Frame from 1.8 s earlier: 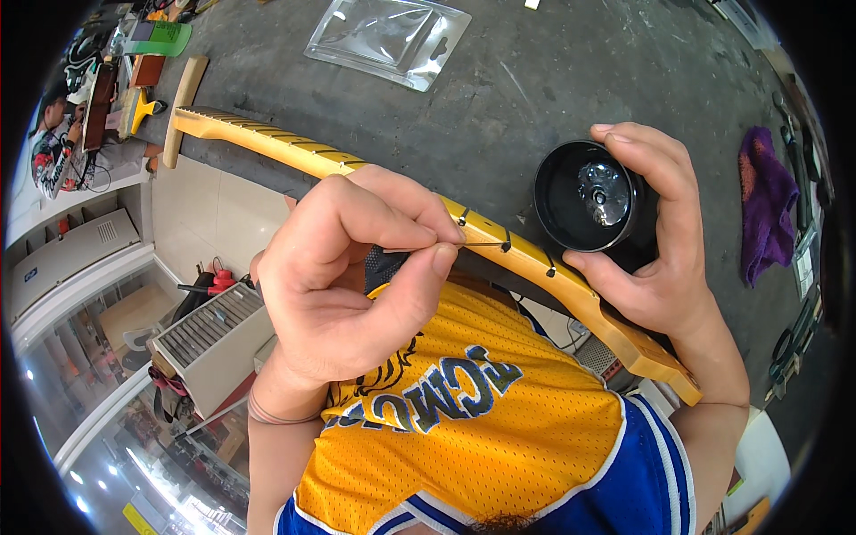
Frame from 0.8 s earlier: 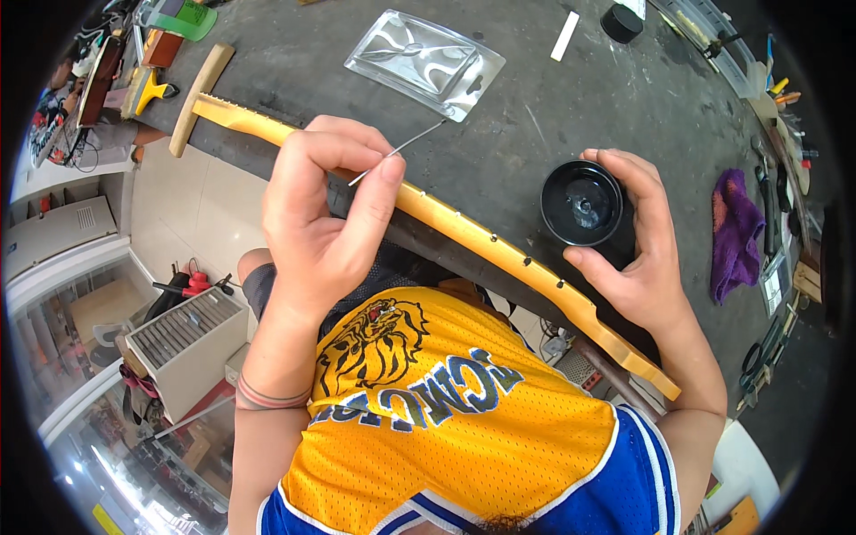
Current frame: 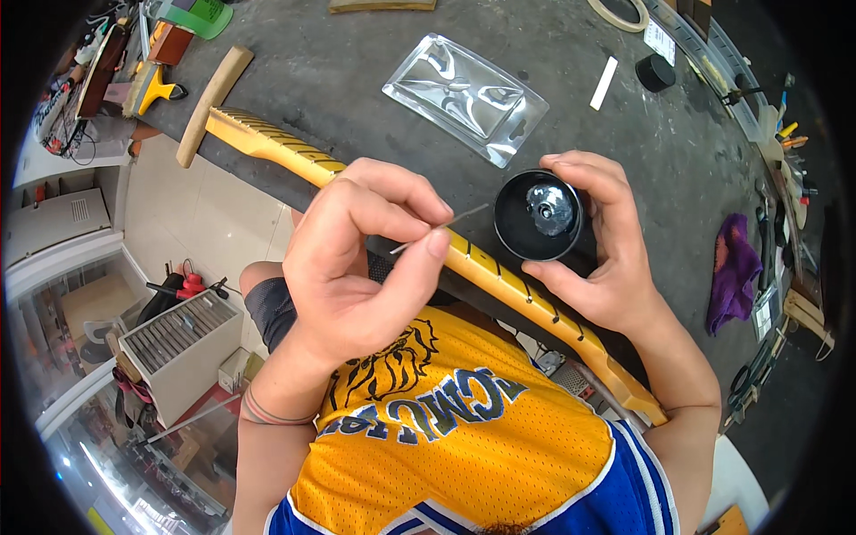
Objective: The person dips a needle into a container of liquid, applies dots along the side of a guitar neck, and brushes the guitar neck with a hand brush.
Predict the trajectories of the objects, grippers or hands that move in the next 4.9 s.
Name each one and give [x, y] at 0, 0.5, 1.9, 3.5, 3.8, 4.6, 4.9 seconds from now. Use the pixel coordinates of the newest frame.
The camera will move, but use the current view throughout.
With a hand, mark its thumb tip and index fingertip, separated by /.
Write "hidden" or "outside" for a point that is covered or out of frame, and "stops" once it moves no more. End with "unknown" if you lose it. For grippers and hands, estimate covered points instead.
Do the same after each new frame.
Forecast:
thin metal needle: [441, 227] [499, 219] [458, 261] [464, 263] [464, 264] [428, 245] [429, 248]
left hand: [433, 230]/[414, 227] [482, 222]/[478, 211] [449, 261]/[409, 240] [453, 265]/[421, 254] [451, 266]/[420, 256] [411, 248]/[375, 242] [410, 251]/[383, 253]

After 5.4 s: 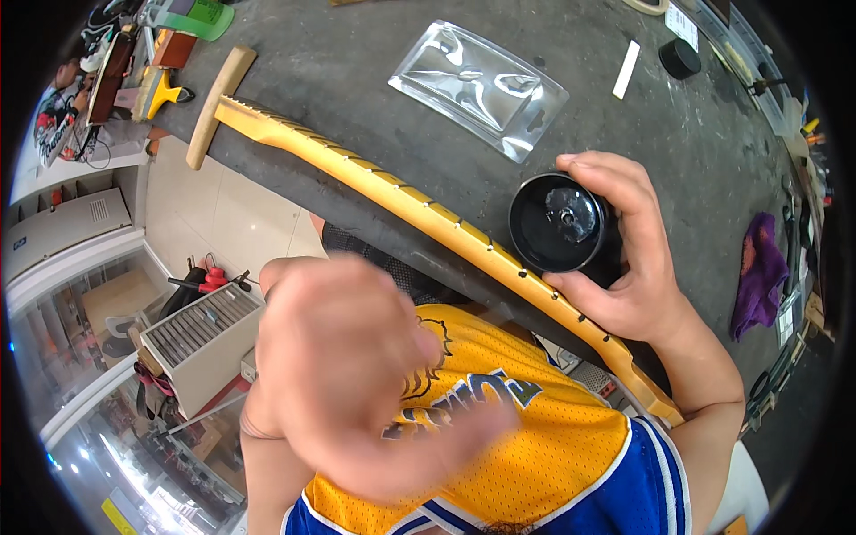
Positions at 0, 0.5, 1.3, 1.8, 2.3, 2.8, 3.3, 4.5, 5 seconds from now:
thin metal needle: hidden hidden hidden hidden hidden hidden [527, 218] [443, 254] [500, 231]
round black container: [556, 223] [615, 238] [586, 224] hidden hidden hidden [575, 227] [574, 222] [578, 220]
left hand: [458, 372]/[483, 373] [517, 278]/[552, 250] [494, 207]/[495, 202] [498, 192]/[493, 188] [498, 198]/[497, 192] [495, 201]/[494, 195] [502, 205]/[498, 201] [411, 258]/[411, 255] [447, 230]/[456, 230]
right hand: [559, 266]/[572, 170] [564, 262]/[586, 170] [562, 265]/[596, 172] unknown

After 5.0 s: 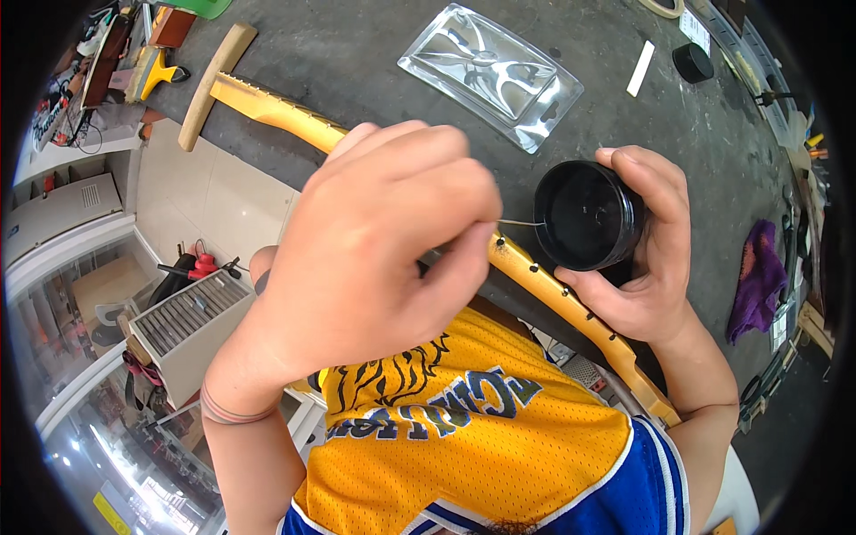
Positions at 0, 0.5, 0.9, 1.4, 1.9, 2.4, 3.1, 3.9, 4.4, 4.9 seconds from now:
thin metal needle: [511, 222] [520, 212] [526, 205] [526, 208] [458, 193] [402, 234] [409, 234] stops
left hand: [455, 218]/[466, 219] [514, 206]/[510, 202] [504, 194]/[496, 190] [500, 193]/[489, 190] [452, 207]/[432, 201] [391, 242]/[378, 246] [397, 239]/[390, 243] stops

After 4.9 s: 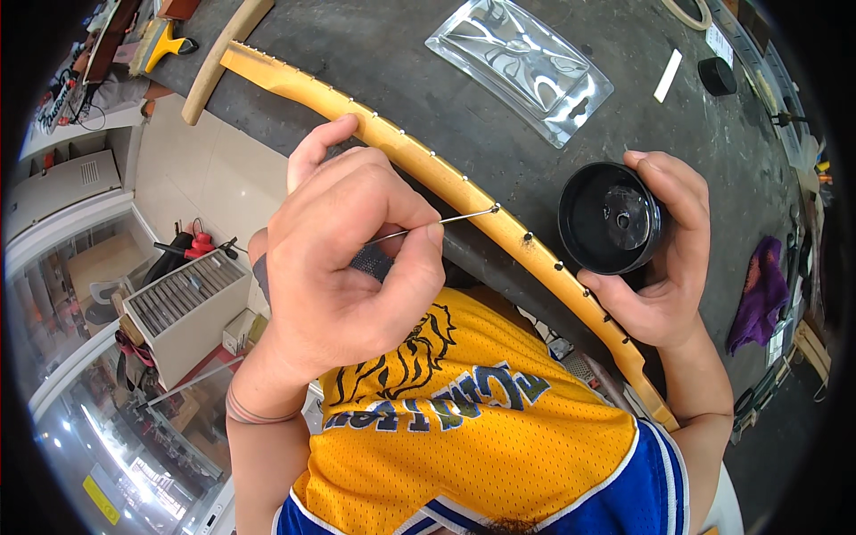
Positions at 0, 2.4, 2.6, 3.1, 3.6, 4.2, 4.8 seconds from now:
thin metal needle: [433, 225] [579, 196] [577, 197] [571, 201] [565, 204] [381, 181] [397, 181]
left hand: [415, 228]/[412, 233] [537, 173]/[539, 183] [541, 178]/[541, 187] [541, 184]/[535, 187] [534, 184]/[518, 183] [372, 188]/[358, 186] [386, 189]/[374, 189]

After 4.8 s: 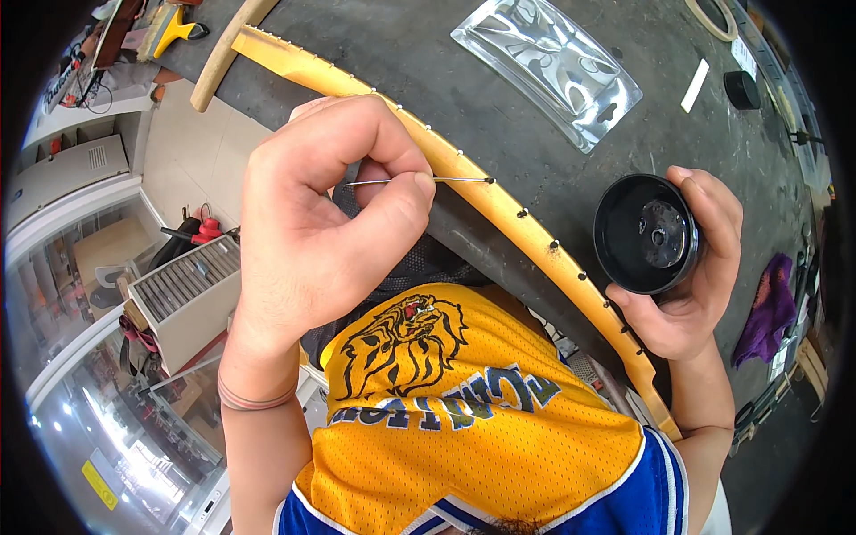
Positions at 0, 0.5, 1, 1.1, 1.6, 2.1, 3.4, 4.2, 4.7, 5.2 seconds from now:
thin metal needle: [420, 179] [398, 163] [388, 155] [390, 154] [387, 157] [379, 148] hidden [344, 113] [358, 138] [360, 133]
left hand: [408, 187]/[395, 187] [392, 167]/[377, 168] [387, 161]/[374, 163] [388, 161]/[375, 160] [388, 164]/[374, 164] [385, 152]/[370, 152] [570, 200]/[566, 203] [326, 117]/[313, 123] [351, 134]/[341, 143] [346, 133]/[342, 144]
right hand: [612, 280]/[683, 177] [610, 281]/[681, 176] [613, 280]/[683, 173] [613, 280]/[682, 172] [612, 281]/[681, 174] [614, 276]/[680, 172] [607, 276]/[676, 189] [611, 270]/[673, 165] stops

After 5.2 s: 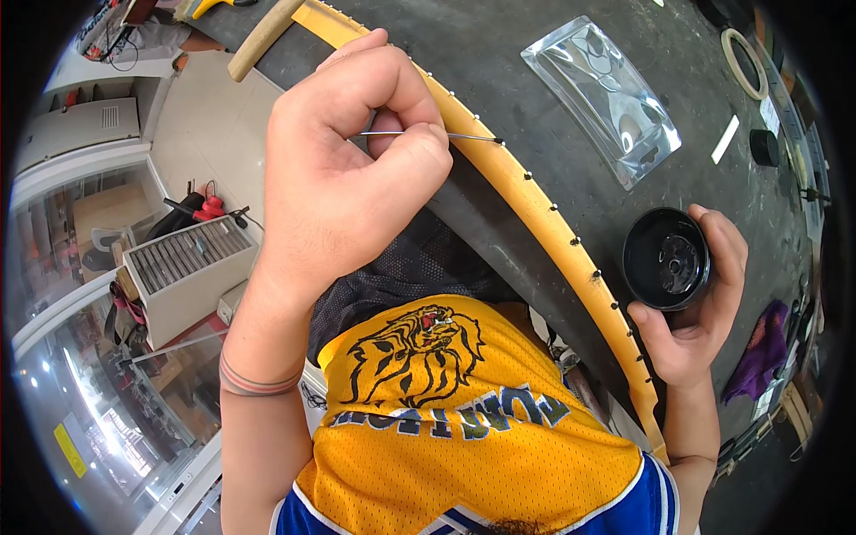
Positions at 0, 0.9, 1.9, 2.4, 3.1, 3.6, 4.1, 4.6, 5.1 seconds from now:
thin metal needle: [431, 134] [400, 117] [406, 116] [404, 118] [402, 116] [406, 117] [399, 111] [654, 248] hidden
left hand: [415, 130]/[410, 141] [389, 113]/[381, 122] [394, 113]/[387, 123] [393, 116]/[386, 124] [390, 114]/[383, 122] [396, 112]/[388, 122] [390, 108]/[381, 118] [614, 225]/[621, 228] [624, 228]/[622, 227]
right hand: [634, 301]/[703, 210] [634, 303]/[702, 210] [634, 305]/[702, 210] [634, 304]/[702, 211] [633, 304]/[702, 210] [632, 304]/[701, 210] [633, 304]/[700, 210] [632, 295]/[712, 214] [635, 296]/[715, 224]

